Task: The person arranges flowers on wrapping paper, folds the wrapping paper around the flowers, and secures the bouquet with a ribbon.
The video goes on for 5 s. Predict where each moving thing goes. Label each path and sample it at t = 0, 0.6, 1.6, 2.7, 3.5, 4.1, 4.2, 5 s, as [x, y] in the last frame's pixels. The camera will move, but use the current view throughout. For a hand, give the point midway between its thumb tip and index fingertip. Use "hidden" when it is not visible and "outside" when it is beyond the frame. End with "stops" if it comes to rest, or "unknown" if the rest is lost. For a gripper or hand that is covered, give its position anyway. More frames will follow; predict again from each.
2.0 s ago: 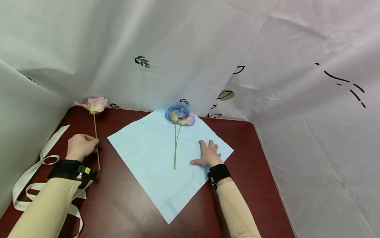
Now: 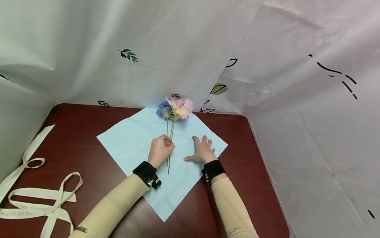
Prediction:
pink artificial flower: [176, 116] [175, 115] [174, 116] [175, 124] stops
blue and pink wrapping paper: [163, 153] [163, 153] [163, 153] [162, 154] [163, 159] stops
left hand: [171, 143] [170, 138] [171, 141] [144, 180] [139, 196] [136, 200] [137, 200] [140, 190]
right hand: [189, 148] [189, 148] [189, 148] [187, 169] [193, 190] [194, 193] stops

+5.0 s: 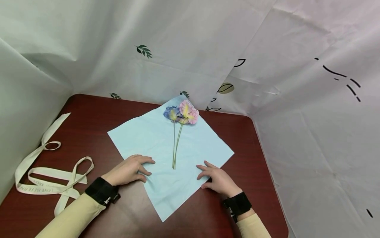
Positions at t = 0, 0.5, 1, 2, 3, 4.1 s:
left hand: [148, 180] [149, 173] [145, 175] [144, 169] [133, 169] [154, 165]
right hand: [200, 186] [202, 175] [204, 174] [208, 183] [211, 181] [212, 180]

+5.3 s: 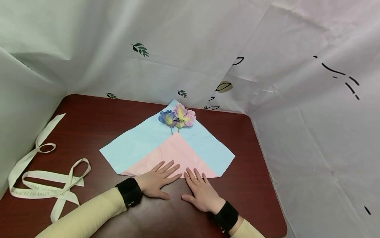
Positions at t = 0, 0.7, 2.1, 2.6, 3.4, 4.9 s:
blue and pink wrapping paper: [169, 148] [169, 148] [170, 148] [170, 147] [173, 147] [191, 142]
left hand: [176, 188] [156, 182] [152, 185] [151, 184] [143, 179] [182, 166]
right hand: [184, 186] [208, 180] [191, 190] [209, 187] [213, 180] [173, 176]

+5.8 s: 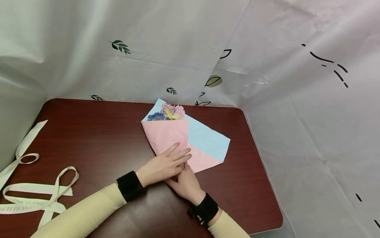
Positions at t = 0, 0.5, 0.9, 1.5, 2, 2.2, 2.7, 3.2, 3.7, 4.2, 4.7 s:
left hand: [177, 166] [181, 164] [171, 150] [168, 150] [162, 137] [159, 131] [170, 150] [173, 147] unknown
right hand: [165, 173] [165, 179] [168, 181] [174, 175] [173, 178] [173, 178] [176, 172] [177, 171] [182, 168] [183, 164] [176, 174]

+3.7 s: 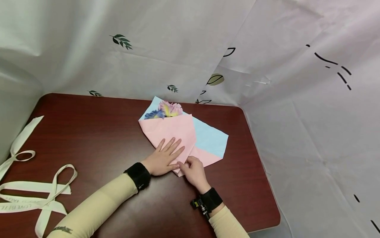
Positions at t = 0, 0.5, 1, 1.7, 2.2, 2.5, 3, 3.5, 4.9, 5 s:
right hand: [182, 167] [184, 164] [177, 173] [175, 185] [174, 180] [174, 181] [173, 182] [177, 180] [188, 165] [190, 163]

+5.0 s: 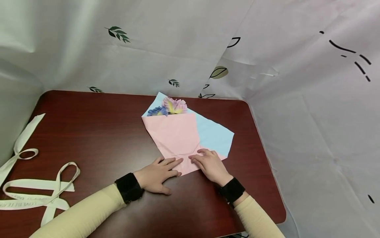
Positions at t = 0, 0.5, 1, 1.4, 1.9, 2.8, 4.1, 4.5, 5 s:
left hand: [177, 185] [177, 184] [176, 185] [173, 186] [170, 181] [158, 150] [150, 125] [168, 123] [158, 109]
right hand: [192, 160] [201, 147] [183, 167] [179, 177] stops

